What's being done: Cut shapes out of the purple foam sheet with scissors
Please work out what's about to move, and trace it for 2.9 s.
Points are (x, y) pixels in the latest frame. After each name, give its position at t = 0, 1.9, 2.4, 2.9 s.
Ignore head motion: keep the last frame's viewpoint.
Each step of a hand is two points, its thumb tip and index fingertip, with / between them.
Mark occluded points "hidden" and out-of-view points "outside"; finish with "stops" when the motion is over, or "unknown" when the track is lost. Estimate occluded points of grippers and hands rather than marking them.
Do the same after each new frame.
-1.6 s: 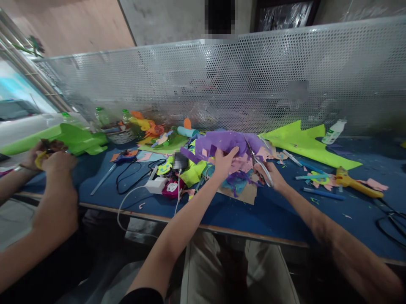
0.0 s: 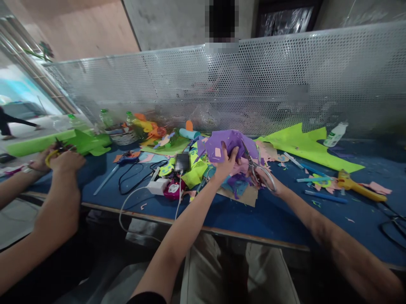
left hand: (241, 156)/(235, 150) (242, 154)/(232, 142) unknown

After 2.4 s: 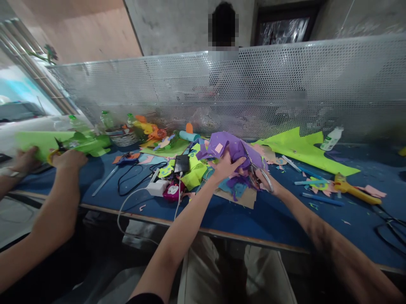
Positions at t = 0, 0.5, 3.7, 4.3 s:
large purple foam sheet: (231, 149) (231, 149) (244, 159) (236, 154)
silver metal scissors: (258, 171) (257, 170) (256, 169) (270, 158)
right hand: (256, 170)/(254, 180) (252, 170)/(254, 178) (259, 170)/(254, 182) (259, 160)/(259, 164)

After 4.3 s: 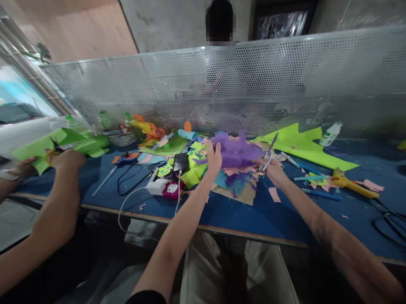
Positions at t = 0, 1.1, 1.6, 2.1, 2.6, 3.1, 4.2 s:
silver metal scissors: (268, 155) (258, 153) stops
left hand: (219, 144)/(219, 141) (251, 169)/(245, 167) (247, 164)/(243, 166) (249, 163)/(242, 165) (249, 162)/(248, 161) (247, 161)/(246, 162) (251, 161)/(247, 155)

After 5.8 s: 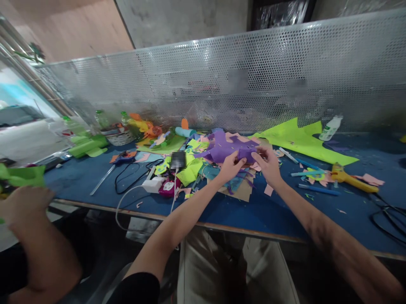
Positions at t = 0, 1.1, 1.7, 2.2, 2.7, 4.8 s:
silver metal scissors: (256, 148) (256, 148) (256, 148) (256, 148) (256, 148) (253, 166)
small purple foam piece: (247, 156) (246, 158) (244, 158) (244, 157) (241, 156) (227, 148)
left hand: (248, 158)/(246, 155) (246, 157)/(241, 164) (248, 162)/(243, 158) (247, 159)/(241, 164) (245, 157)/(243, 155) (232, 146)/(230, 147)
right hand: (254, 154)/(255, 149) (251, 157)/(250, 157) (251, 158)/(250, 157) (253, 156)/(252, 158) (249, 161)/(251, 163) (248, 170)/(250, 170)

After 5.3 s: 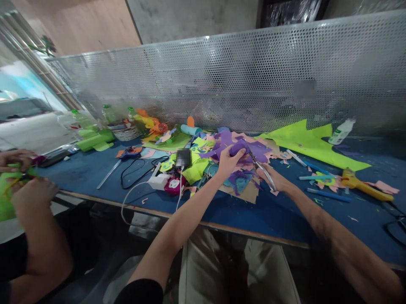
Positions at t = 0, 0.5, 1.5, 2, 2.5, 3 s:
left hand: (246, 149)/(242, 149) (245, 149)/(242, 149) (247, 152)/(245, 153) (248, 153)/(244, 157) (249, 153)/(245, 157) (247, 151)/(244, 154)

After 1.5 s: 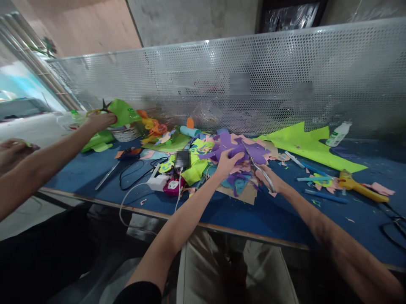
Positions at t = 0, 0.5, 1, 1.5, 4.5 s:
left hand: (246, 153)/(243, 155) (246, 154)/(243, 158) (247, 155)/(244, 159) (246, 153)/(242, 156) (247, 159)/(239, 165)

